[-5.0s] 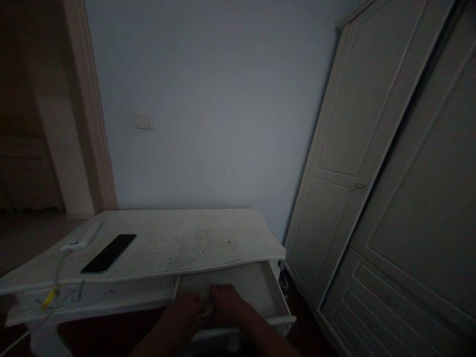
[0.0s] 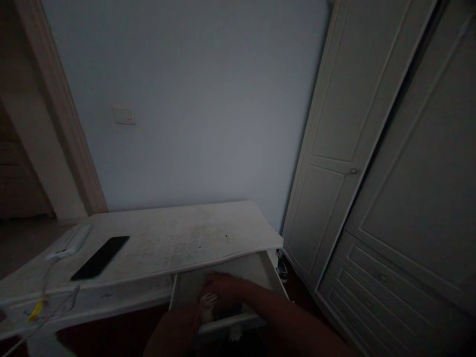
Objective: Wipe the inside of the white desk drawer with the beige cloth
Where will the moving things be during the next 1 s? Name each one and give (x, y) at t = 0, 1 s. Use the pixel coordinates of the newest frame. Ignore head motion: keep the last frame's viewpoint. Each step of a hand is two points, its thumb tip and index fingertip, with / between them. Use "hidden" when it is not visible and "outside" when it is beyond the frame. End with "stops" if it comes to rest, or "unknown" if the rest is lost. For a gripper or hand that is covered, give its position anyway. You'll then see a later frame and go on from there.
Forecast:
beige patterned cloth: (208, 306) (190, 315)
right hand: (213, 309)/(200, 301) (191, 323)/(184, 306)

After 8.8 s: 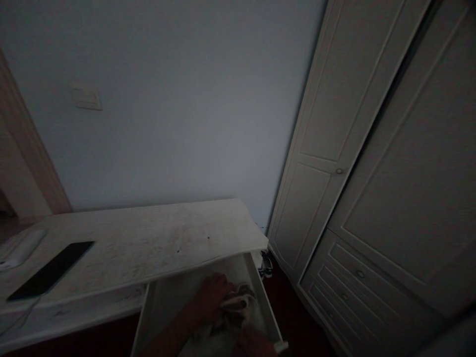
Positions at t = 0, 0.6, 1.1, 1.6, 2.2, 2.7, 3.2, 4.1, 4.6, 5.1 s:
beige patterned cloth: (234, 309) (199, 280) (239, 303) (239, 322) (190, 301) (197, 284) (214, 277) (203, 327) (196, 297) (245, 320)
left hand: (226, 313)/(235, 292) (189, 276)/(197, 262) (238, 300)/(238, 278) (228, 353)/(235, 327) (170, 303)/(193, 275) (180, 291)/(196, 271) (204, 280)/(215, 263) (187, 332)/(204, 299) (194, 292)/(202, 269) (241, 347)/(241, 325)
right hand: (229, 346)/(235, 345) (224, 344)/(233, 347) (223, 340)/(231, 341) (224, 343)/(233, 345) (224, 344)/(233, 346) (225, 344)/(234, 348) (223, 347)/(233, 348) (221, 356)/(234, 347) (225, 344)/(234, 347) (227, 342)/(233, 342)

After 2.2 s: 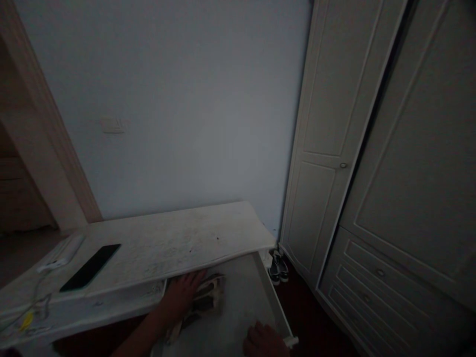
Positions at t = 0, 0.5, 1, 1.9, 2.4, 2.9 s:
beige patterned cloth: (204, 298) (210, 284) (225, 277) (217, 324) (210, 295) (258, 318)
left hand: (186, 300)/(206, 275) (195, 289)/(209, 271) (216, 280)/(226, 264) (203, 328)/(217, 298) (208, 290)/(214, 269) (255, 344)/(254, 324)
right hand: (238, 340)/(247, 342) (239, 340)/(247, 344) (237, 344)/(247, 345) (235, 352)/(247, 343) (238, 340)/(247, 343) (241, 338)/(247, 339)

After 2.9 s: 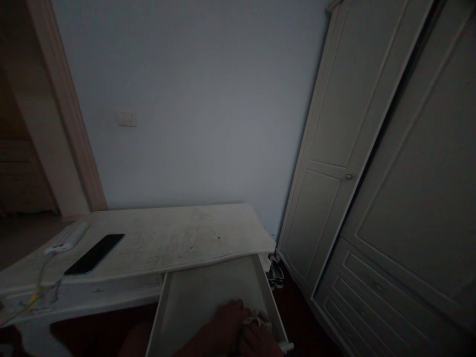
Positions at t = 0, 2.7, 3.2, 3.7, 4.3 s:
beige patterned cloth: (253, 321) (207, 300) (215, 304) (219, 281) (202, 332)
right hand: (235, 339)/(241, 341) (171, 337)/(173, 322) (183, 352)/(181, 338) (221, 288)/(217, 271) outside/(182, 342)

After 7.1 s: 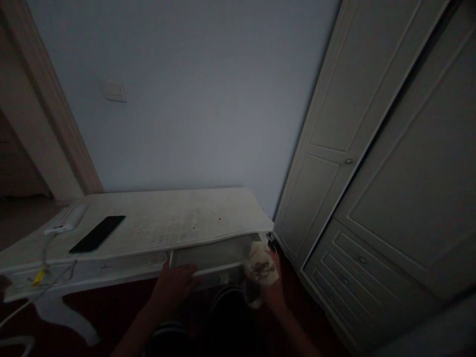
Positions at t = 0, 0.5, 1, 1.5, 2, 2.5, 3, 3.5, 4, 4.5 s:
beige patterned cloth: (258, 271) (228, 277) (197, 283) (229, 280) (232, 294) (227, 281) (196, 291) (193, 299) (184, 306) (241, 279)
left hand: (199, 278)/(196, 277) (195, 273)/(195, 278) (191, 263)/(194, 257) (196, 264)/(197, 266) (189, 276)/(197, 264) (188, 274)/(195, 267) (193, 271)/(195, 269) (198, 264)/(190, 280) (199, 274)/(195, 277) (230, 277)/(227, 255)
right hand: (252, 271)/(259, 254) (241, 282)/(238, 259) (193, 289)/(191, 264) (244, 277)/(234, 260) (248, 282)/(252, 275) (233, 276)/(236, 260) (174, 302)/(173, 298) (198, 299)/(192, 291) (176, 310)/(170, 305) (247, 256)/(245, 241)

